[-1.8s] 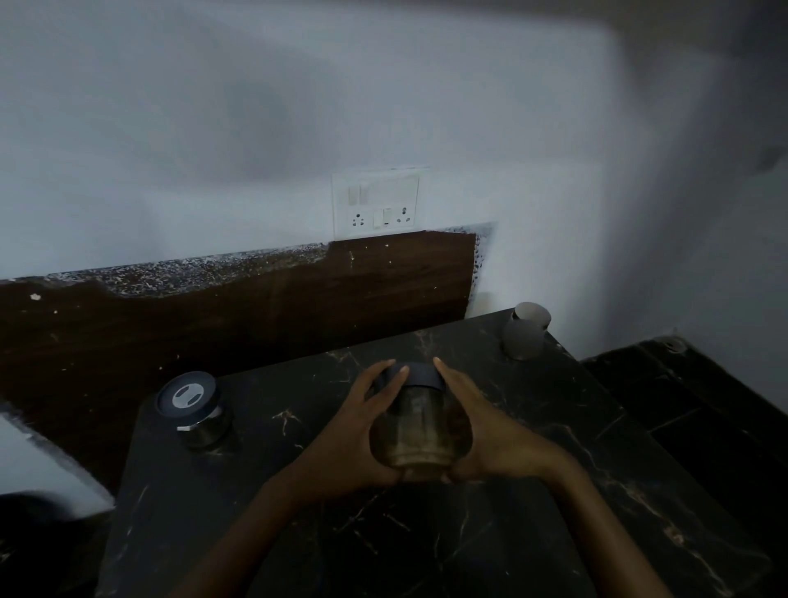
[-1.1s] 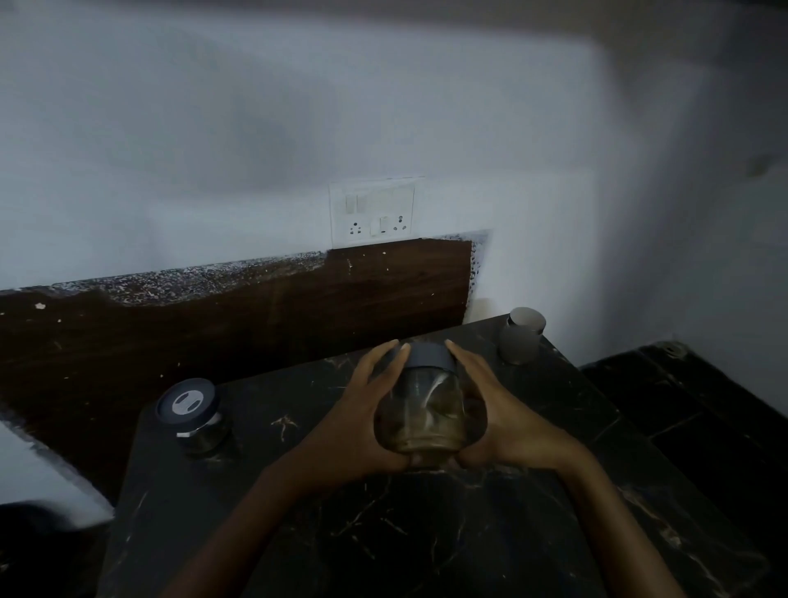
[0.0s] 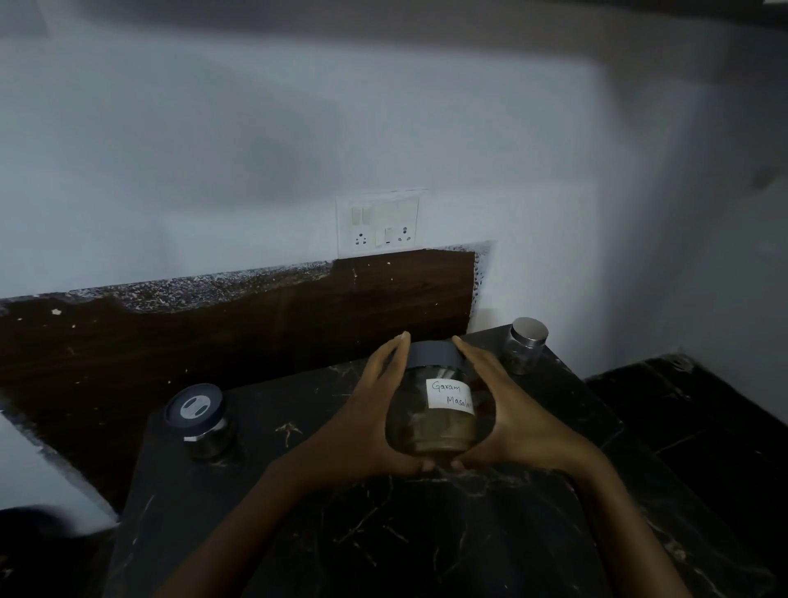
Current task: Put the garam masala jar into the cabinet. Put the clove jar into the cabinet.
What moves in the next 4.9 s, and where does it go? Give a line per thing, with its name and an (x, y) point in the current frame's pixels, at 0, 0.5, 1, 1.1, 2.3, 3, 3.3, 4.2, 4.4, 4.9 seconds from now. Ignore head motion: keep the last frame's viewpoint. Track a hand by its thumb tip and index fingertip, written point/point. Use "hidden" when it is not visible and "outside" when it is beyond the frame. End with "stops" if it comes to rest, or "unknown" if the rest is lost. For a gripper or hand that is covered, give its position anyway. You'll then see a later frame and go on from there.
garam masala jar with grey lid: (440, 401) (450, 352) (566, 125) (601, 51) outside hidden hidden hidden hidden hidden
clove jar with steel lid: (524, 345) (524, 345) (524, 345) (524, 345) (524, 345) (524, 345) (524, 343) (496, 347) (482, 377) (444, 409)
left hand: (442, 467)/(410, 329) (448, 410)/(437, 284) (551, 196)/(578, 10) (558, 106)/outside (465, 33)/outside (518, 291)/(523, 293) (515, 343)/(527, 321) (488, 371)/(485, 292) (480, 418)/(464, 320) (454, 471)/(424, 354)
right hand: (448, 462)/(454, 336) (447, 382)/(484, 292) (522, 153)/(622, 73) (567, 65)/outside outside (546, 292)/(542, 283) (520, 345)/(533, 318) (497, 309)/(496, 303) (478, 330)/(478, 336) (459, 442)/(466, 357)

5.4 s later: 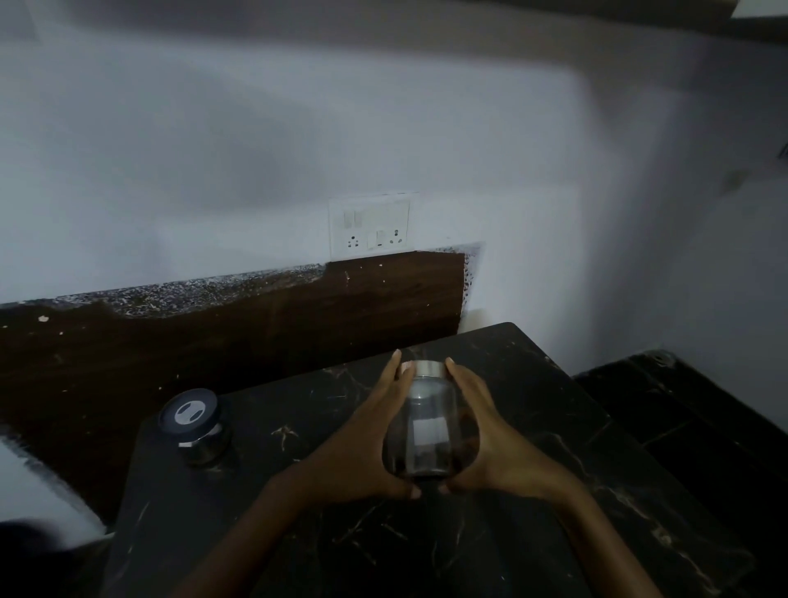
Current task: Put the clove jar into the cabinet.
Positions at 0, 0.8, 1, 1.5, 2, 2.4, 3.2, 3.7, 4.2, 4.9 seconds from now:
clove jar with steel lid: (427, 418) (434, 407) (432, 406) (436, 385) (438, 378) (436, 371) (551, 156) outside outside outside
left hand: (429, 489)/(413, 357) (433, 474)/(417, 341) (435, 494)/(420, 335) (429, 468)/(423, 324) (431, 456)/(420, 314) (435, 449)/(425, 311) (519, 244)/(553, 92) outside (527, 29)/outside (515, 44)/outside
right hand: (437, 479)/(454, 364) (447, 478)/(452, 332) (445, 468)/(445, 332) (449, 461)/(447, 314) (449, 451)/(454, 302) (443, 443)/(452, 295) (517, 253)/(585, 94) (664, 15)/outside outside outside

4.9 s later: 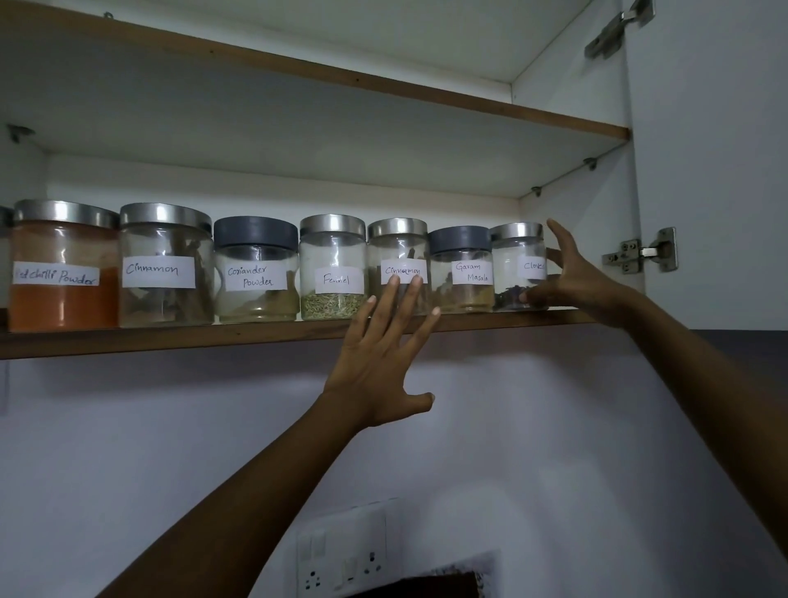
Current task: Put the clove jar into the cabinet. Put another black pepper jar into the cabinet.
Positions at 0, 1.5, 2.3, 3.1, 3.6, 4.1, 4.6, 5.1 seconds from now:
left hand: (432, 391)/(429, 305) outside outside unknown
right hand: (521, 300)/(544, 223) outside outside unknown

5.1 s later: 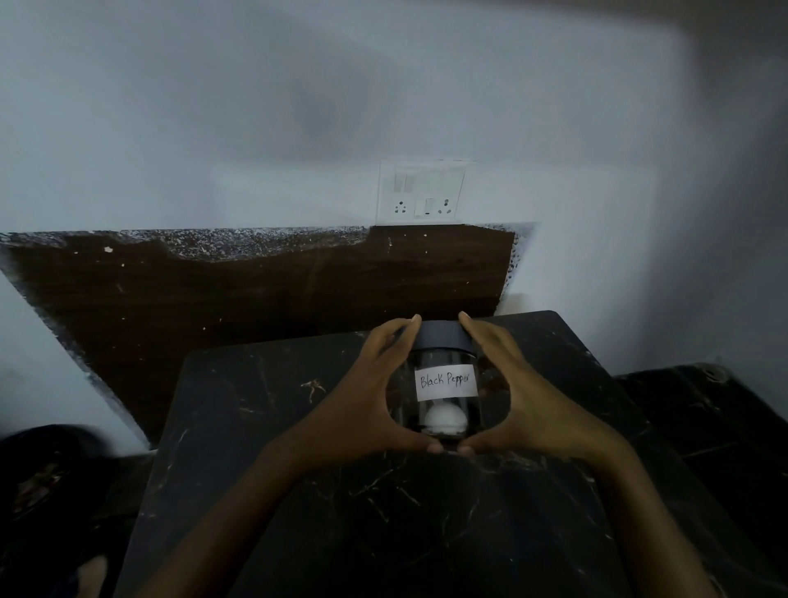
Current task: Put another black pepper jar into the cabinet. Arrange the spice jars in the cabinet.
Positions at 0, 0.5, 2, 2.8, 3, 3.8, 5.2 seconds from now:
black pepper jar with grey lid: (443, 380) (451, 372) outside outside outside outside outside
left hand: (445, 450)/(420, 311) (451, 442)/(423, 299) (636, 6)/outside (558, 67)/outside (560, 68)/outside outside outside
right hand: (456, 447)/(465, 307) (465, 441)/(472, 303) outside outside outside outside outside

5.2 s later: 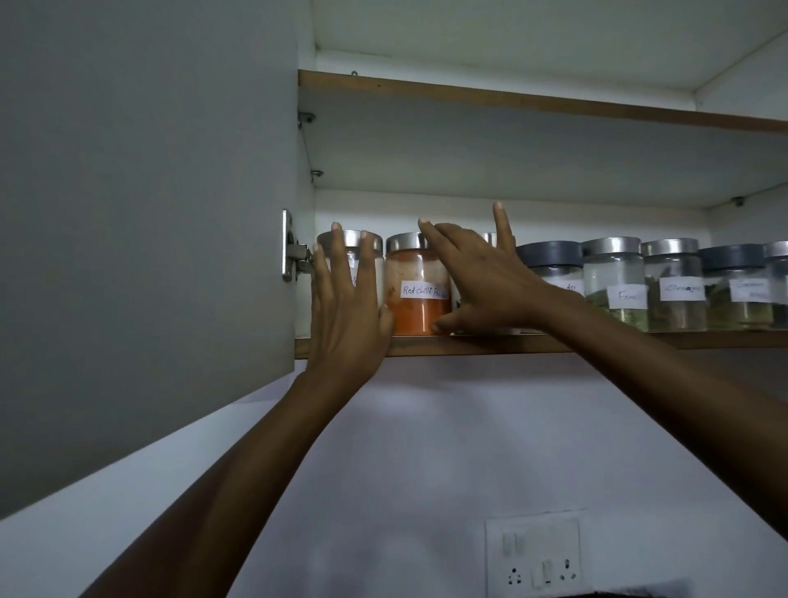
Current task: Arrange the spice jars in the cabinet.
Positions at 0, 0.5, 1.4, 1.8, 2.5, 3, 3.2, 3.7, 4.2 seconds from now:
black pepper jar with steel lid: (351, 279) (345, 287) (352, 302) (342, 297) (336, 297) stops
red chilli powder jar: (419, 284) (408, 291) (393, 300) (389, 299) stops
left hand: (386, 298)/(361, 226) (364, 307)/(362, 239) (355, 283)/(347, 264) (349, 296)/(345, 269) (345, 293)/(343, 283) (355, 264)/(352, 254) (370, 225)/(378, 224) (518, 274)/(493, 225) (498, 325)/(489, 228)
right hand: (432, 317)/(424, 214) (416, 268)/(413, 252) (392, 275)/(394, 273) (378, 289)/(378, 277) (369, 280)/(384, 281) (371, 263)/(372, 252) (388, 225)/(381, 223) (532, 241)/(529, 226) (563, 309)/(553, 256)

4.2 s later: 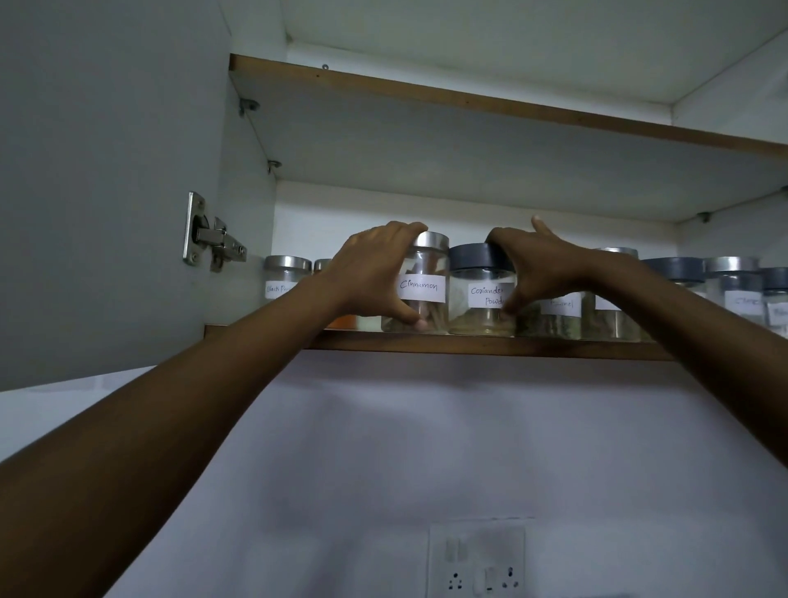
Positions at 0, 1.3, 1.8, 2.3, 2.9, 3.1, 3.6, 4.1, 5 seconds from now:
large cinnamon jar with steel lid: (416, 282) (379, 295) (382, 296) (382, 297) (388, 286) stops
coriander powder jar with grey lid: (481, 290) (426, 298) stops
fennel jar with steel lid: (550, 300) (550, 300) (550, 300) (550, 300) (550, 300) (550, 300) (554, 292) (543, 295) (490, 300)
small cinnamon jar with steel lid: (612, 296) (612, 296) (612, 296) (612, 296) (612, 296) (612, 296) (610, 296) (601, 297) (536, 302)
left hand: (425, 324)/(425, 225) (385, 293)/(377, 261) (362, 289)/(377, 251) (369, 283)/(382, 243) (504, 237)/(506, 218) (548, 234)/(548, 211) (574, 283)/(560, 249) (549, 271)/(552, 237) (486, 269)/(479, 262)
right hand: (495, 312)/(491, 259) (438, 317)/(423, 270) (443, 313)/(427, 270) (441, 314)/(427, 269) (519, 210)/(532, 224) (560, 210)/(571, 225) (609, 248)/(609, 256) (624, 281)/(612, 271) (530, 281)/(530, 269)

